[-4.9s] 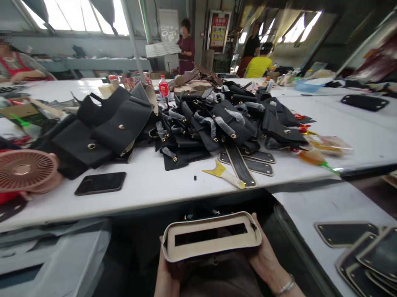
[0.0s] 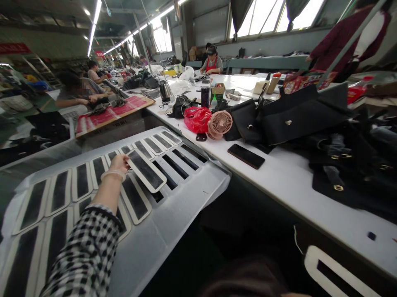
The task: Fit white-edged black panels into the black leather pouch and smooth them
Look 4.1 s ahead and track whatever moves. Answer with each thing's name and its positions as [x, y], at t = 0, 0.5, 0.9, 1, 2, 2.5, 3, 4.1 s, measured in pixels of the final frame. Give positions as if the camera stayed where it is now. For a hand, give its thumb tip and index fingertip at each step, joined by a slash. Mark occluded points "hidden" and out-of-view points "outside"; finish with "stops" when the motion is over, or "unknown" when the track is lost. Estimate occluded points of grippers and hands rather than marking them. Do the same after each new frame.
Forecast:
black leather pouch with beige slotted frame: [338, 280] [338, 280] [338, 280] [338, 280] hidden hidden outside outside
white-edged black panel with pocket: [146, 171] [176, 182] [323, 241] [372, 264] outside outside stops
left hand: [132, 151]/[132, 153] [164, 143]/[165, 135] unknown

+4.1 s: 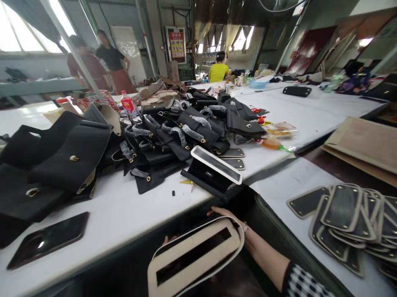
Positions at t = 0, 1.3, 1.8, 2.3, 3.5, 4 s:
black leather pouch with beige slotted frame: [195, 260] [210, 252] [201, 261] [196, 266] [195, 268] [202, 264]
left hand: [173, 243]/[177, 240] [159, 252]/[166, 254] [154, 251]/[166, 246] [154, 255]/[163, 248] unknown

